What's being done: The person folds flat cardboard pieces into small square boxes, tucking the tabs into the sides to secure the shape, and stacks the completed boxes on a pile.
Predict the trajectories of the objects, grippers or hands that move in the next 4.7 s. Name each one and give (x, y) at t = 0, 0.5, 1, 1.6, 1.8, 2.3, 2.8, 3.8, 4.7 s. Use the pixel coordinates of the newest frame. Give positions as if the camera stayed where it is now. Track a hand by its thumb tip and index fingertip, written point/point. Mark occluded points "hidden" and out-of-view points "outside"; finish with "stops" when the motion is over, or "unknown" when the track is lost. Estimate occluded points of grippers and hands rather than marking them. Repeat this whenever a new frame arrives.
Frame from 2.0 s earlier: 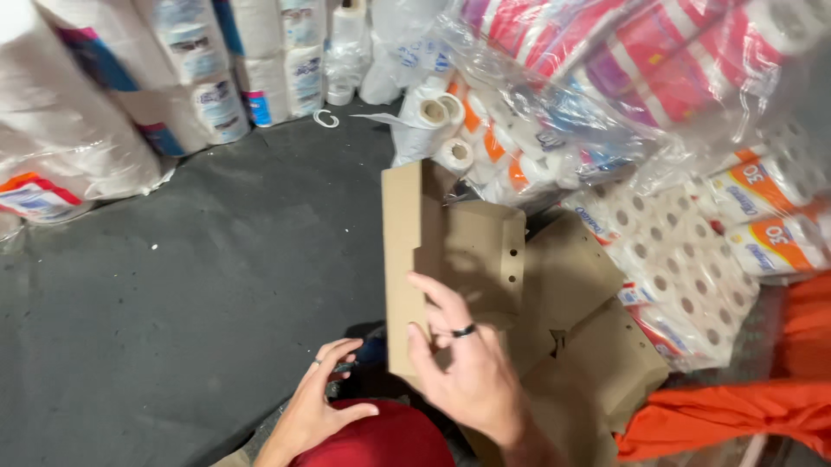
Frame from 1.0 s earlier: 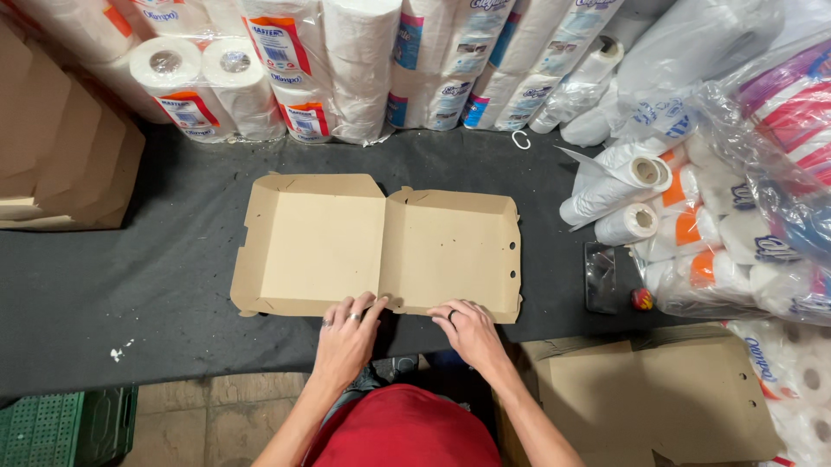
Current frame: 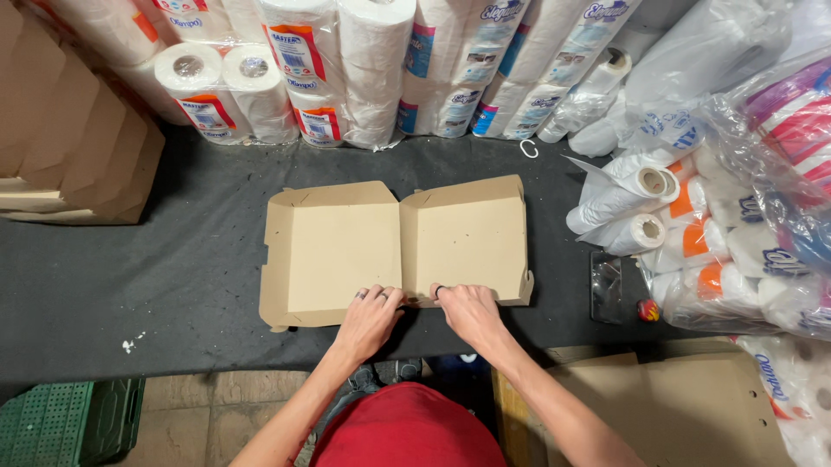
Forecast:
brown cardboard box: (400, 252) (425, 247) (429, 241) (430, 240) (432, 240) (431, 246) (432, 227) (423, 228) (444, 246)
left hand: (397, 313)/(396, 303) (330, 342)/(330, 330) (347, 321)/(344, 322) (350, 320)/(337, 317) (360, 315)/(353, 317) (339, 300)/(342, 294) (416, 305)/(408, 293) (445, 312)/(447, 299) (400, 294)/(397, 294)
right hand: (440, 301)/(448, 308) (443, 307)/(433, 305) (384, 312)/(390, 313) (388, 307)/(395, 313) (394, 310)/(395, 316) (414, 332)/(417, 338) (489, 301)/(483, 288) (492, 331)/(495, 314) (429, 302)/(437, 304)

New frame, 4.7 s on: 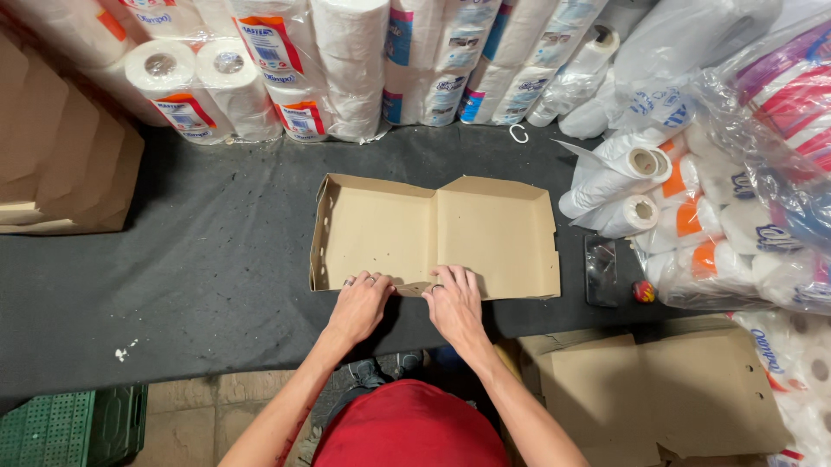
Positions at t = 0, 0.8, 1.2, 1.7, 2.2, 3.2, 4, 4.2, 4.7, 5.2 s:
brown cardboard box: (435, 239) (427, 237) (425, 202) (430, 198) (426, 199) (420, 211) (421, 272) (417, 274) (341, 279) (45, 329)
left hand: (393, 289)/(390, 290) (332, 339)/(357, 318) (412, 323)/(418, 311) (392, 327)/(386, 302) (322, 281)/(324, 277) (353, 324)/(358, 320) (328, 296)/(346, 291) (358, 301)/(355, 297) (296, 325)/(278, 315) (36, 379)/(39, 377)
right hand: (423, 296)/(431, 298) (469, 271)/(479, 267) (462, 253)/(488, 220) (423, 326)/(425, 311) (417, 324)/(416, 312) (448, 311)/(451, 278) (495, 271)/(486, 275) (467, 297)/(475, 294) (387, 333)/(393, 299) (363, 362)/(354, 331)

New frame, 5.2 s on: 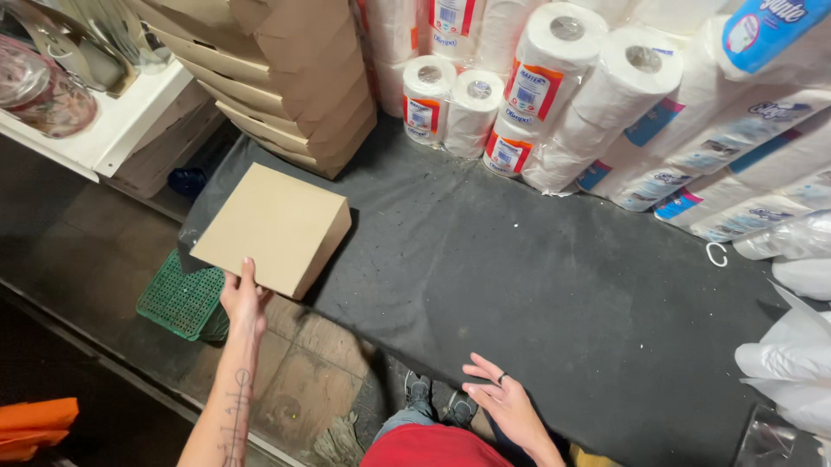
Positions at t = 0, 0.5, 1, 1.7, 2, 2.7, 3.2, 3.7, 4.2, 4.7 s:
brown cardboard box: (275, 230) (253, 196) (270, 204) stops
left hand: (247, 260)/(246, 259) (208, 226)/(201, 232) (229, 220)/(211, 217) (323, 176)/(308, 150) (398, 232)/(394, 220) (500, 353)/(504, 352) (500, 353)/(503, 354) (545, 425)/(553, 429) outside outside
right hand: (471, 388)/(472, 356) (508, 405)/(506, 382) (519, 403)/(518, 382) (552, 442)/(553, 425) outside outside outside outside outside outside

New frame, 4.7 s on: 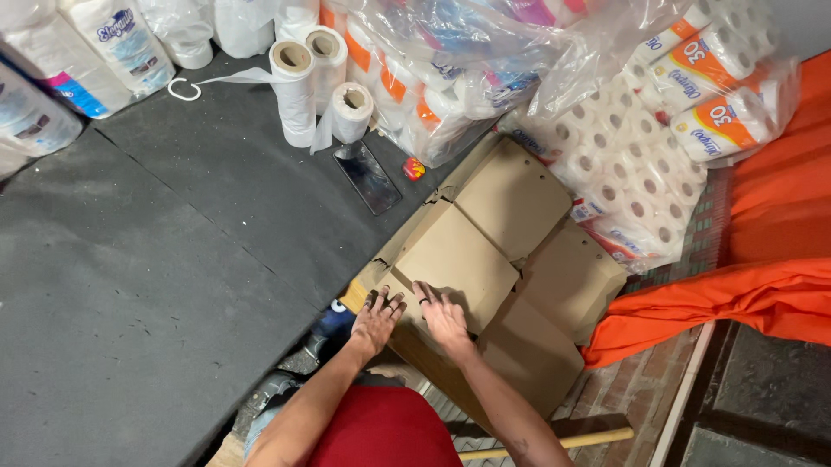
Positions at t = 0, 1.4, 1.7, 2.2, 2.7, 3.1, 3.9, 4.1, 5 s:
brown cardboard box: (483, 236) (42, 358) (50, 352) (81, 335) (71, 332) (138, 302) (116, 301) (108, 302) (95, 295)
left hand: (380, 329)/(402, 306) (188, 379)/(152, 376) (174, 406)/(160, 408) (173, 369)/(180, 361) (188, 356)/(177, 344) (149, 438)/(121, 422) (133, 401)/(127, 405) (143, 391)/(131, 396) (213, 343)/(192, 338)
right hand: (429, 315)/(416, 285) outside (227, 395)/(207, 359) (243, 334)/(227, 319) (239, 330)/(209, 319) (263, 297)/(261, 300) (160, 375)/(167, 369) (159, 376)/(153, 371) (277, 306)/(265, 291)

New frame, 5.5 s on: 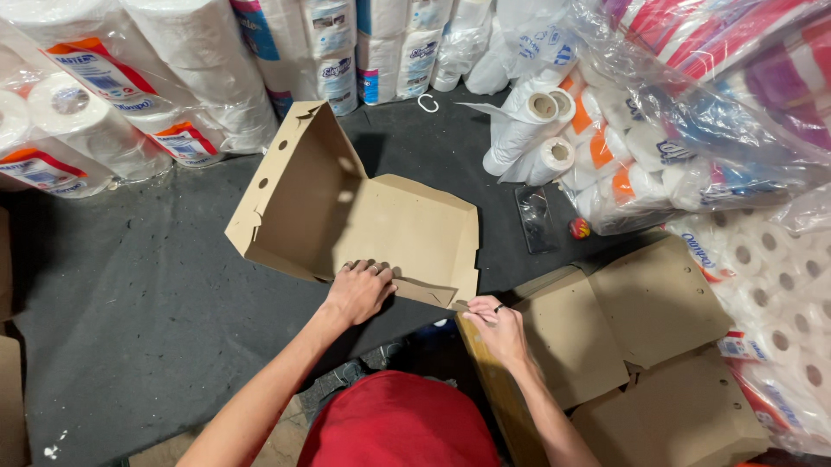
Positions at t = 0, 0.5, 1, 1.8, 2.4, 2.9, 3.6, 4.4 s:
brown cardboard box: (353, 221) (351, 220) (369, 241) (364, 242) (356, 239) (347, 230) (348, 222) (361, 188)
left hand: (394, 288)/(385, 282) (394, 291)/(386, 284) (334, 301)/(336, 299) (329, 294)/(330, 302) (327, 302)/(327, 304) (316, 315)/(315, 304) (285, 343)/(290, 342) (371, 303)/(365, 298)
right hand: (467, 317)/(468, 304) (441, 303)/(443, 282) (481, 303)/(480, 280) (379, 304)/(387, 306) (353, 301)/(363, 302) (336, 297)/(340, 297) (383, 257)/(411, 243) (414, 305)/(421, 293)

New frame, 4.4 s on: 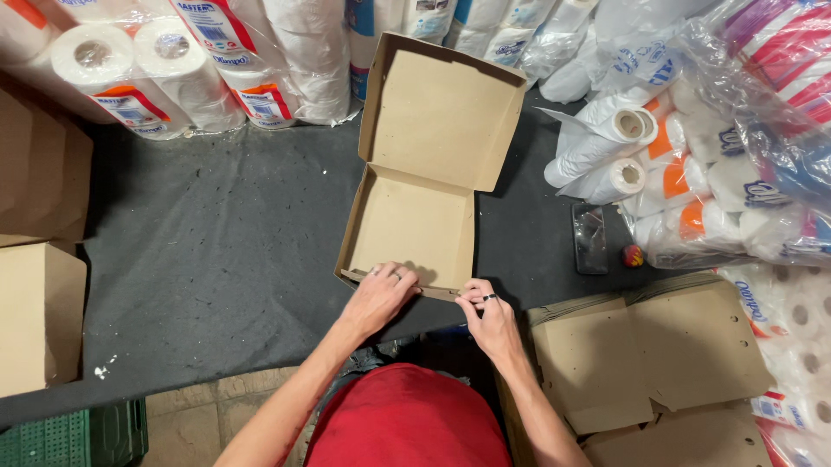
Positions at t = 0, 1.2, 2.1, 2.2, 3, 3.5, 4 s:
brown cardboard box: (426, 175) (421, 177) (417, 247) (413, 247) outside outside hidden
left hand: (416, 291)/(411, 284) (349, 288)/(354, 283) (375, 279)/(355, 269) (376, 283)/(354, 272) outside outside unknown
right hand: (457, 301)/(466, 289) (452, 294)/(458, 267) (463, 284)/(471, 272) (456, 289)/(470, 272) (331, 388)/(318, 369) (415, 358)/(408, 342) (525, 388)/(552, 378)

